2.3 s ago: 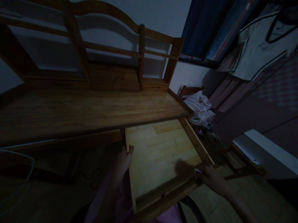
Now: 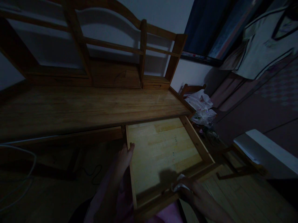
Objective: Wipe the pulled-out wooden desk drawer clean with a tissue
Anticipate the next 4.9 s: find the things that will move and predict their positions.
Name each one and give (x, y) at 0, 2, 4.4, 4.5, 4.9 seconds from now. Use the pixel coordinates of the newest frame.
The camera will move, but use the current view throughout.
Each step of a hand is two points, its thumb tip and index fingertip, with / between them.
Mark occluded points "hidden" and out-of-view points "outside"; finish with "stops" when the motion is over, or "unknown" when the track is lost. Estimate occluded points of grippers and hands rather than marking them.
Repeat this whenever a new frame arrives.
white tissue: (180, 183) (181, 183) (128, 165) (128, 167) (129, 168)
left hand: (131, 149)/(131, 145) (132, 144)/(131, 145) (123, 150)/(126, 141) (126, 148)/(128, 142) (130, 141)/(129, 144)
right hand: (179, 186)/(172, 189) (180, 188)/(173, 189) (140, 179)/(125, 162) (141, 180)/(125, 163) (143, 183)/(126, 165)

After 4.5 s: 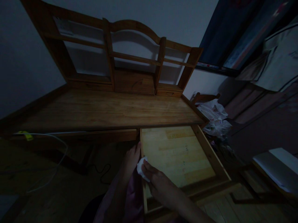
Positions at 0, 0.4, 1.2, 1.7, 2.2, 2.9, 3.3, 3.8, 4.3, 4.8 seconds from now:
left hand: (139, 150)/(141, 145) (144, 143)/(141, 146) stops

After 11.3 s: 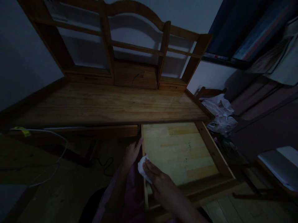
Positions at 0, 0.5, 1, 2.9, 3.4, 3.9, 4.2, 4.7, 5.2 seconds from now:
white tissue: (143, 167) (143, 167) (144, 167) (199, 164) (191, 166) (183, 168) (181, 164) (181, 158) (178, 158)
right hand: (156, 184)/(142, 163) (156, 184)/(142, 164) (155, 184)/(142, 163) (202, 173)/(198, 171) unknown

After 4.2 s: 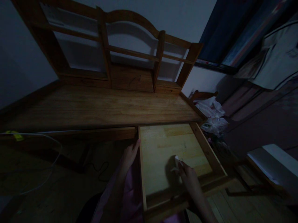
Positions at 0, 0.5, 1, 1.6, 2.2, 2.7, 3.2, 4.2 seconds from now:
white tissue: (177, 164) (177, 158) (174, 158) (174, 160) (174, 159) (169, 158) (162, 157) (179, 156)
right hand: (180, 164)/(176, 161) (180, 158)/(177, 154) (176, 167)/(172, 157) (175, 171)/(170, 158) (173, 170)/(168, 159) unknown

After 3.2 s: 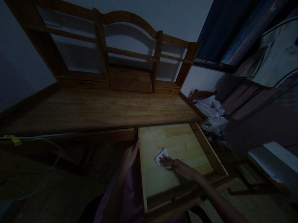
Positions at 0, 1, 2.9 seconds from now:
white tissue: (162, 158) (180, 156) (161, 160)
right hand: (170, 168)/(160, 162) (177, 166)/(171, 157) (168, 172)/(158, 167)

